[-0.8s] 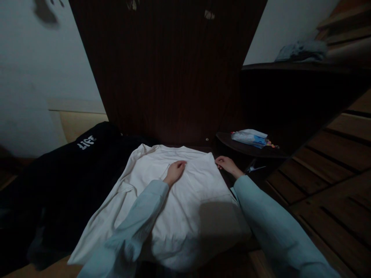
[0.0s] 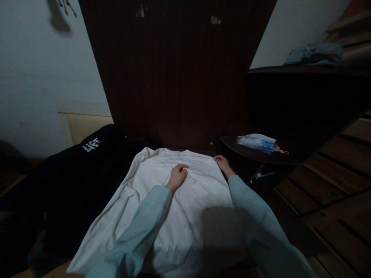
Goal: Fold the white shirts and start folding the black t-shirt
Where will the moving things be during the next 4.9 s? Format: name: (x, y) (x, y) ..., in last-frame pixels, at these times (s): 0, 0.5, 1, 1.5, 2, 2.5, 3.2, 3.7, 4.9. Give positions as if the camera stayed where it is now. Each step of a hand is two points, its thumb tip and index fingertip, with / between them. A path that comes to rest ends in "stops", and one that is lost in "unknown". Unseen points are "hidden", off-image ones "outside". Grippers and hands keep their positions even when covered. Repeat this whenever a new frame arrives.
left hand: (184, 171)/(189, 168) (183, 172)/(188, 171) (183, 171)/(187, 169) (183, 171)/(187, 169) (185, 172)/(188, 168) (184, 170)/(187, 167) (182, 171)/(186, 168) (183, 180)/(184, 169) (166, 165)/(159, 158)
right hand: (215, 160)/(212, 160) (215, 158)/(212, 157) (221, 200)/(219, 190) (221, 203)/(217, 201) (217, 207)/(212, 202) (208, 208)/(203, 206) (208, 216)/(199, 207) (201, 173)/(203, 166) (198, 168)/(201, 161)

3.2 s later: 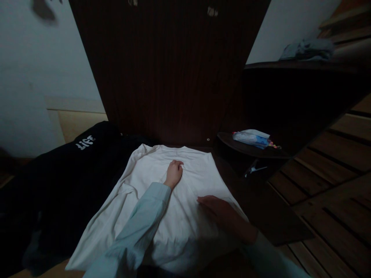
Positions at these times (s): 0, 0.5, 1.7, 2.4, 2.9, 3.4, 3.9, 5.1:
left hand: (179, 167)/(183, 164) (180, 176)/(181, 165) (163, 162)/(156, 155) (167, 166)/(164, 158) (173, 167)/(172, 160) (173, 166)/(170, 159) (146, 162)/(145, 155) (163, 182)/(162, 175)
right hand: (205, 208)/(197, 201) (198, 169)/(200, 161) (195, 164)/(198, 156) (180, 169)/(181, 160) unknown

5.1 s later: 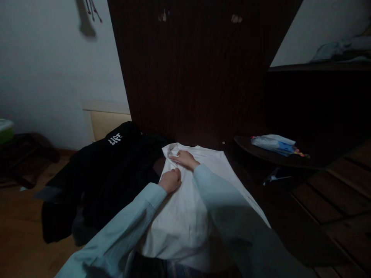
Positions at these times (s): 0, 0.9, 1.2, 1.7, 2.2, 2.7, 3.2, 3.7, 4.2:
white t-shirt: (190, 202) (191, 205) (193, 204) (193, 207) (196, 207) (197, 202) (201, 205) stops
left hand: (178, 180)/(177, 174) (157, 233)/(168, 218) (168, 247)/(175, 233) (143, 258)/(145, 259) (173, 277)/(182, 266) (174, 166)/(175, 159) (175, 166)/(178, 164) (172, 167)/(173, 163) (168, 163)/(170, 164)
right hand: (171, 159)/(177, 158) (185, 151)/(184, 152) (185, 156)/(186, 154) (186, 143)/(187, 142) (191, 151)/(192, 148) (190, 151)/(189, 146) (188, 177)/(189, 177) (189, 178)/(192, 176) (194, 179)/(193, 177)

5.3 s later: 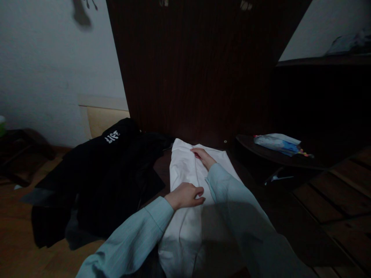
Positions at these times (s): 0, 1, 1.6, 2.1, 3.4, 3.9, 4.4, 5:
white t-shirt: (200, 207) (190, 204) (201, 204) (200, 205) (204, 208) (205, 206) stops
left hand: (204, 201)/(200, 198) (149, 176)/(151, 181) (193, 205)/(193, 204) (192, 211)/(195, 204) (169, 174)/(171, 171) (169, 165)/(171, 161) (169, 165)/(172, 163) (182, 170)/(183, 164)
right hand: (191, 151)/(191, 151) (163, 133)/(161, 136) (187, 153)/(186, 149) (187, 154)/(186, 148) (180, 195)/(168, 200) (182, 213)/(173, 207) (188, 229)/(184, 214) (200, 210)/(203, 212)

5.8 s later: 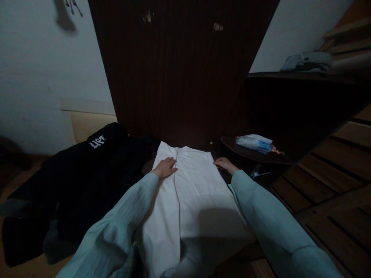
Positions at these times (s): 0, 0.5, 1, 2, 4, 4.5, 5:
white t-shirt: (189, 203) (187, 199) (180, 199) (181, 203) (179, 206) stops
right hand: (212, 164)/(216, 165) (197, 159)/(198, 159) (181, 154)/(181, 157) (215, 223)/(220, 227) unknown

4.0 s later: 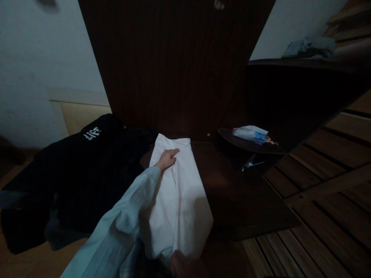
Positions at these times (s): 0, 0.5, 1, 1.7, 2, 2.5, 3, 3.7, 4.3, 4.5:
white t-shirt: (177, 195) (177, 193) (176, 193) (176, 188) stops
left hand: (175, 158)/(179, 150) (176, 154)/(177, 149) (181, 163)/(180, 155) unknown

